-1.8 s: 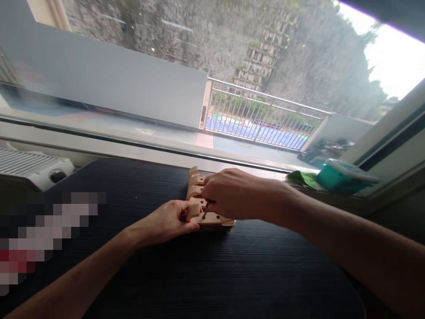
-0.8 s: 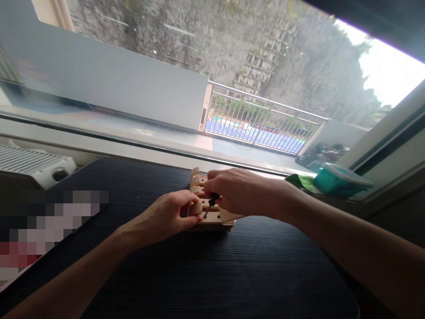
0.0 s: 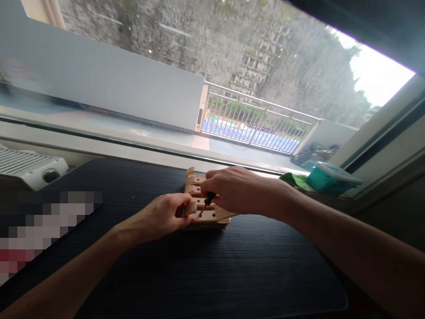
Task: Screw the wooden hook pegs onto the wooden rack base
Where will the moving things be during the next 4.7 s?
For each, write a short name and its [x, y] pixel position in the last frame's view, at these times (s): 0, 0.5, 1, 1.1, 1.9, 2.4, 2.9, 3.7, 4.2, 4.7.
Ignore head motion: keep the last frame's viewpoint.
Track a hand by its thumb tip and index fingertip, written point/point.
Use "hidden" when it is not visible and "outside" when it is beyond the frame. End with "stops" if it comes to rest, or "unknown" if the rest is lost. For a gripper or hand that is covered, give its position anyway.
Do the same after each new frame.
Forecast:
black-handled screwdriver: [208, 200] [205, 199] [207, 197] [206, 198] [207, 198] [209, 197] [209, 197] [213, 199] [230, 216] [219, 167]
right hand: [215, 198]/[211, 204] [209, 196]/[209, 204] [216, 195]/[210, 202] [217, 194]/[210, 202] [216, 194]/[207, 200] [217, 192]/[209, 195] [215, 190]/[212, 199] [216, 201]/[217, 202] [234, 218]/[225, 212] [223, 167]/[217, 176]

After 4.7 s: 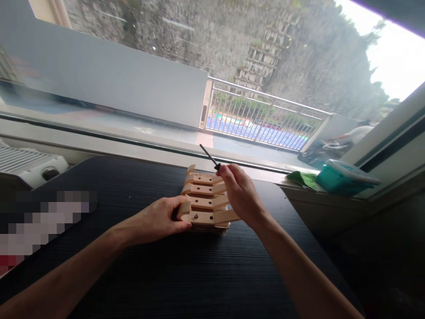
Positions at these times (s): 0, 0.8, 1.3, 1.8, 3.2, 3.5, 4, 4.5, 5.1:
black-handled screwdriver: [218, 167] [207, 192] [202, 191] [202, 193] [207, 210] [207, 207] [201, 203] stops
right hand: [222, 167]/[215, 177] [200, 184]/[204, 196] [196, 184]/[199, 201] [198, 185]/[200, 196] [210, 211]/[211, 222] [211, 211]/[206, 221] [207, 208]/[205, 210] [204, 209]/[203, 210] [205, 212]/[195, 206]

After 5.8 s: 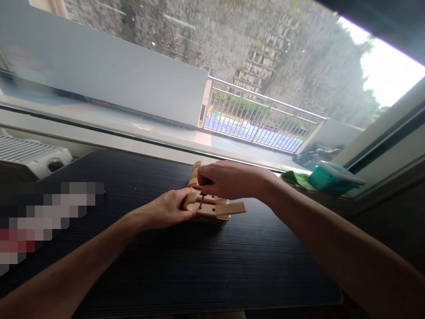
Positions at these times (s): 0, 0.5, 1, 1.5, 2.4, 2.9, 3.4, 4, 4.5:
right hand: [203, 190]/[205, 192] [212, 186]/[206, 192] [207, 191]/[207, 192] [212, 189]/[208, 195] [202, 190]/[203, 192] [208, 188]/[207, 194] [210, 194]/[202, 192] [204, 190]/[206, 191] [207, 189]/[210, 194]

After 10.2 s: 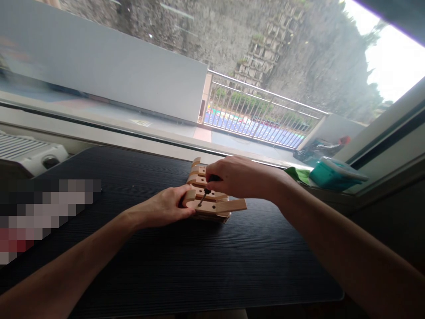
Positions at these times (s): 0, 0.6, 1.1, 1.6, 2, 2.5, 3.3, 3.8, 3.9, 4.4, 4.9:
right hand: [208, 183]/[211, 188] [209, 184]/[213, 190] [209, 189]/[207, 184] [208, 183]/[213, 188] [213, 186]/[204, 188] [202, 183]/[210, 187] [209, 188]/[213, 192] [214, 190]/[208, 197] [212, 189]/[207, 197] [208, 191]/[207, 187] [207, 187]/[210, 192]

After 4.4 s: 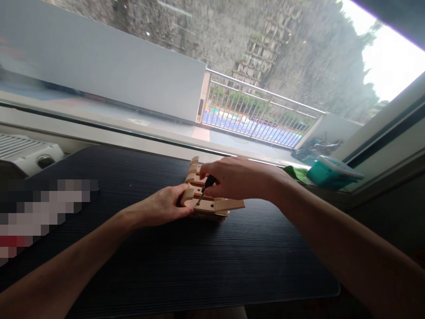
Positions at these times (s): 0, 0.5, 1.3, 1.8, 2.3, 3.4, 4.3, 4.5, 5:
right hand: [206, 190]/[205, 186] [205, 186]/[208, 191] [207, 186]/[207, 193] [209, 191]/[203, 185] [202, 182]/[208, 188] [204, 188]/[209, 193] [203, 187]/[210, 190] [211, 189]/[203, 187] [208, 184]/[211, 189]

